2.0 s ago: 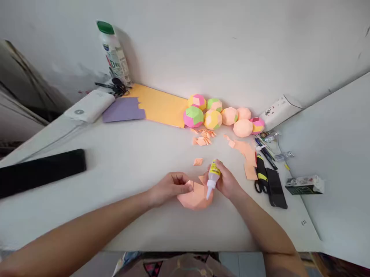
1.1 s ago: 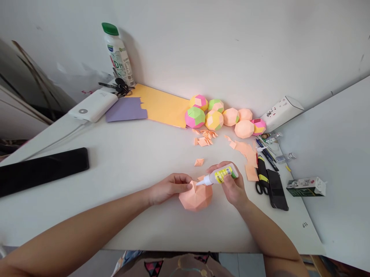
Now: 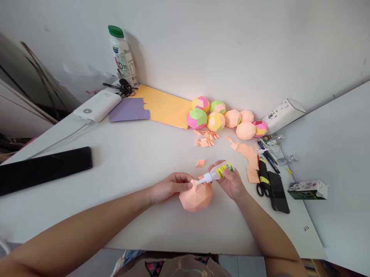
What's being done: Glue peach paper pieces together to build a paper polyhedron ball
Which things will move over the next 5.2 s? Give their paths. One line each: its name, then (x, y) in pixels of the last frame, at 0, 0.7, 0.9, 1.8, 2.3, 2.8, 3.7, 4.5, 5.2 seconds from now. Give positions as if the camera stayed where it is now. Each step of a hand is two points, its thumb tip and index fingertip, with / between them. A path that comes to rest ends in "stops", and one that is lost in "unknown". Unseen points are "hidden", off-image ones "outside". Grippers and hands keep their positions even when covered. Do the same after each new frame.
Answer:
small glue bottle with yellow label: (218, 172) (218, 171) (223, 165) (229, 156) (230, 156) (242, 150) (237, 149) stops
left hand: (194, 185)/(196, 186) (193, 184)/(193, 187) (194, 185)/(194, 187) (193, 188)/(193, 192) (193, 188)/(195, 192) (193, 188)/(197, 190) (194, 188)/(198, 190) (194, 191)/(196, 194) (194, 194)/(195, 199)
right hand: (223, 169)/(215, 167) (223, 174)/(218, 165) (226, 169)/(226, 159) (228, 162)/(230, 166) (228, 162)/(231, 163) (239, 157)/(241, 153) (234, 154)/(238, 146) (231, 169)/(231, 173) (204, 199)/(197, 183)

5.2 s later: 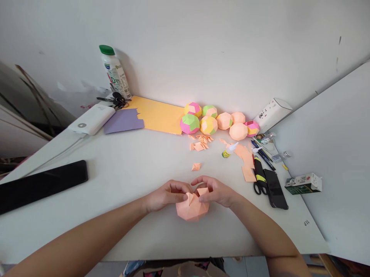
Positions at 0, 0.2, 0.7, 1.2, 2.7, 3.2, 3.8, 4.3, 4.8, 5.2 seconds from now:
unfinished peach paper polyhedron ball: (193, 205) (192, 206) (193, 206) (193, 206) (192, 208) (192, 208) (192, 208) (192, 208) (192, 210) (192, 214)
left hand: (189, 197)/(190, 202) (189, 197)/(189, 202) (189, 197)/(189, 201) (189, 196)/(189, 200) (190, 197)/(190, 200) (189, 196)/(190, 200) (189, 197)/(190, 200) (189, 197)/(190, 201) (191, 198)/(191, 204) (193, 203)/(190, 210)
right hand: (199, 201)/(193, 186) (199, 203)/(193, 188) (199, 201)/(195, 194) (198, 198)/(196, 197) (200, 197)/(196, 199) (200, 196)/(196, 200) (200, 196)/(196, 202) (201, 196)/(197, 202) (202, 198)/(198, 206) (203, 200)/(199, 209)

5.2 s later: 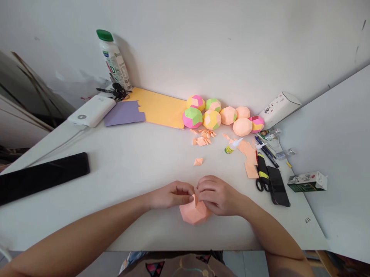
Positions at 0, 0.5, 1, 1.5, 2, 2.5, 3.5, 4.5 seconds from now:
right hand: (205, 195)/(201, 204) (205, 197)/(199, 202) (206, 197)/(198, 204) (207, 198)/(203, 205) (205, 201)/(203, 210) (206, 190)/(197, 174) (200, 199)/(192, 181) (200, 198)/(193, 182)

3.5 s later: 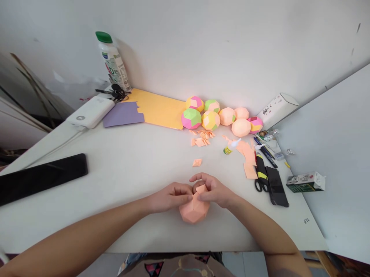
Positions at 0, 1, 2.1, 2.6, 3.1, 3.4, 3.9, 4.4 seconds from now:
unfinished peach paper polyhedron ball: (194, 205) (194, 206) (194, 206) (192, 211) stops
right hand: (198, 200)/(191, 182) (199, 199)/(192, 183) (199, 191)/(197, 191) (202, 197)/(193, 198) (202, 197)/(197, 200) (202, 198)/(196, 200) (204, 199)/(197, 200) (200, 199)/(192, 196)

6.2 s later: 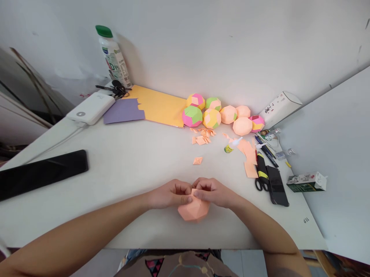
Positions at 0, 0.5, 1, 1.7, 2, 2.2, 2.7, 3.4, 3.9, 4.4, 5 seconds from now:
unfinished peach paper polyhedron ball: (193, 205) (192, 204) (200, 180) (198, 182) (197, 185) (193, 183) (192, 174) (193, 172) stops
left hand: (194, 198)/(184, 202) (194, 188)/(187, 201) (190, 178)/(198, 170) (192, 180)/(196, 164) (189, 175)/(204, 173) (183, 173)/(200, 171) (186, 183)/(185, 159) (191, 184)/(186, 157) (190, 175)/(187, 160) stops
right hand: (193, 194)/(200, 198) (192, 192)/(201, 196) (210, 173)/(210, 182) (207, 172)/(196, 177) (218, 170)/(194, 180) (220, 172)/(205, 178) (212, 162)/(201, 171) (204, 168)/(199, 167) (211, 173)/(201, 177) (203, 185)/(197, 178) (206, 180)/(194, 169)

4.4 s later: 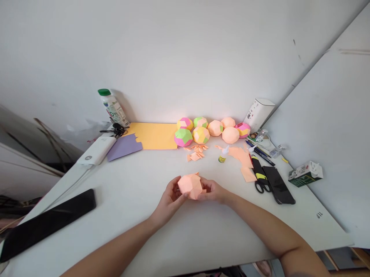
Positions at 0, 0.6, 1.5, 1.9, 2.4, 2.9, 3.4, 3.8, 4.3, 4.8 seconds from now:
right hand: (198, 197)/(194, 192) (200, 192)/(190, 184) (200, 192)/(196, 192) (200, 187)/(198, 193) stops

